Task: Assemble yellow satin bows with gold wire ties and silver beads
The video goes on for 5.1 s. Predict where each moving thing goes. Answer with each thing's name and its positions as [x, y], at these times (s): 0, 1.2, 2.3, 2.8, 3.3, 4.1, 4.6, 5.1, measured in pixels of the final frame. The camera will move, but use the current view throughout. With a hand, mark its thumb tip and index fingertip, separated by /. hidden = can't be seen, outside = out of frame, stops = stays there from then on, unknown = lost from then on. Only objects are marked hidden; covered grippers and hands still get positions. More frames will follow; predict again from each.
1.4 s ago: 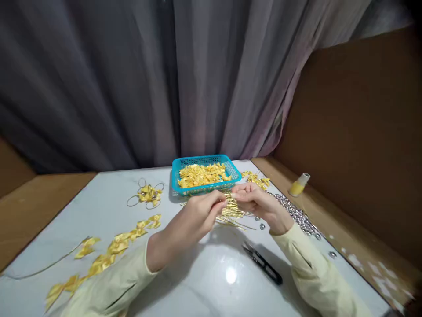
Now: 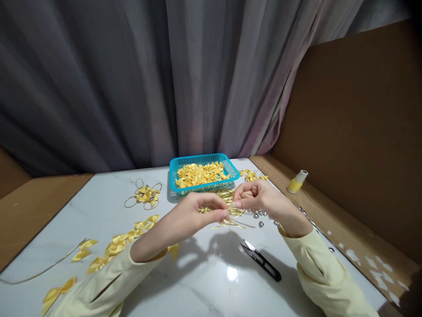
left hand: [231, 212]/[231, 217] [237, 215]/[232, 223] [230, 218]/[228, 224] [234, 216]/[234, 218] [230, 216]/[229, 223] [234, 210]/[239, 223] [234, 210]/[234, 227] [234, 214]/[237, 227]
right hand: [231, 205]/[237, 206] [231, 209]/[237, 209] [231, 210]/[236, 209] [231, 211]/[237, 209] [230, 209]/[237, 209] [236, 218]/[224, 213] [240, 216]/[229, 214] [239, 214]/[237, 226]

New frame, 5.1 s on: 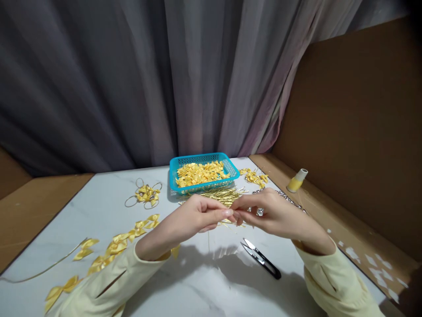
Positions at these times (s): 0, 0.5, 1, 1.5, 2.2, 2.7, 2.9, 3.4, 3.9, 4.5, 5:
left hand: [233, 213]/[236, 226] [233, 207]/[237, 228] [234, 214]/[235, 228] [234, 216]/[236, 226] [237, 214]/[234, 226] [233, 208]/[233, 228] [233, 211]/[228, 229] [237, 213]/[233, 221] [235, 213]/[232, 224] stops

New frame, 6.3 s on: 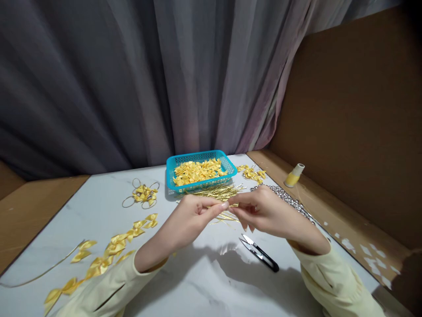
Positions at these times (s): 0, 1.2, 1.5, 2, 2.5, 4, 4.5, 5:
thin pale yellow thread: [228, 206] [222, 205] [223, 208] [223, 210] [228, 214] [220, 221] [208, 227] [248, 210]
left hand: [227, 205]/[228, 221] [222, 203]/[218, 219] [221, 207]/[213, 227] [220, 207]/[216, 226] [227, 211]/[224, 229] [222, 220]/[221, 194] [224, 227]/[225, 231] [165, 245]/[164, 250]
right hand: [234, 211]/[230, 220] [233, 221]/[224, 215] [229, 214]/[226, 224] [229, 215]/[229, 229] [236, 224]/[244, 239] [229, 244]/[225, 207] [193, 242]/[199, 226] [247, 206]/[250, 215]

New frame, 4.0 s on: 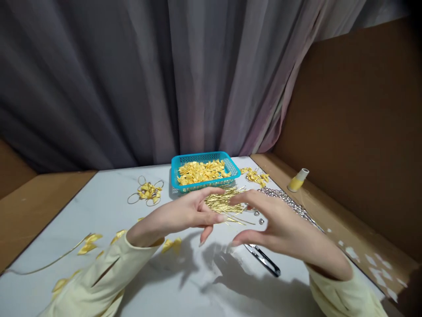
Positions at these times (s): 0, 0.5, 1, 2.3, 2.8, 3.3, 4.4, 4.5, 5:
yellow satin bow: [171, 245] [171, 245] [167, 256] [186, 253] [210, 278] [202, 298] [206, 299] [204, 296] [204, 257]
thin pale yellow thread: [226, 220] [213, 226] [252, 211] [221, 250] [206, 258] [216, 242] [218, 245] [218, 254] [213, 261]
left hand: [228, 219]/[226, 194] [229, 226]/[230, 230] [169, 241]/[168, 246] [183, 260]/[188, 257] [201, 288]/[204, 270] [199, 253]/[202, 257] [211, 288]/[216, 291] [208, 278]/[208, 288] [199, 250]/[207, 251]
right hand: [235, 242]/[231, 206] [199, 239]/[204, 224] [252, 207]/[254, 216] [223, 249]/[225, 257] [208, 259]/[207, 267] [219, 240]/[219, 247] [222, 243]/[224, 254] [221, 253]/[225, 263] [213, 259]/[216, 272]

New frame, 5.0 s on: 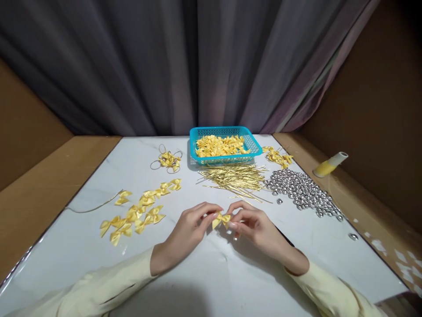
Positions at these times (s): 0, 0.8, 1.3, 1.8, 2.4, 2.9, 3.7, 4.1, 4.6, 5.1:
yellow satin bow: [222, 220] [225, 227] [227, 229] [230, 234] [227, 214] [228, 192] [231, 187] [231, 186] [228, 183] [228, 183]
thin pale yellow thread: [229, 225] [230, 230] [233, 231] [236, 232] [236, 215] [234, 201] [235, 194] [239, 194] [249, 198] [250, 200]
left hand: [216, 213]/[223, 215] [220, 224]/[223, 227] [222, 237]/[222, 232] [227, 248]/[224, 242] [231, 199]/[224, 215] [234, 187]/[226, 186] [230, 184]/[228, 198] [231, 183]/[230, 194] stops
right hand: [231, 223]/[232, 234] [233, 230]/[232, 237] [234, 230]/[232, 235] [237, 232]/[237, 238] [240, 218]/[237, 219] [237, 201]/[238, 205] [235, 192]/[236, 199] [238, 190]/[237, 196] [249, 185]/[243, 194] [248, 187]/[243, 197]

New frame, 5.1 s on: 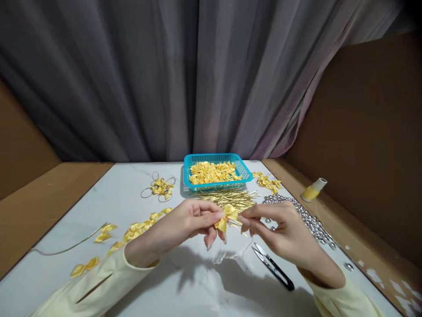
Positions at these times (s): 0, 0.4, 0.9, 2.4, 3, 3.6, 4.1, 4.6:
thin pale yellow thread: [247, 233] [247, 234] [238, 220] [233, 216] [232, 217] [230, 218] [231, 222] [233, 223]
left hand: [227, 214]/[228, 227] [226, 214]/[228, 226] [224, 214]/[224, 227] [225, 207]/[226, 222] [225, 214]/[226, 224] [220, 223]/[225, 229] [224, 227]/[232, 230] [225, 226]/[233, 231]
right hand: [244, 220]/[241, 231] [244, 220]/[242, 233] [241, 221]/[244, 234] [240, 219]/[235, 225] [241, 225]/[236, 228] [241, 226]/[235, 229] [237, 222]/[234, 226] [243, 226]/[243, 245]

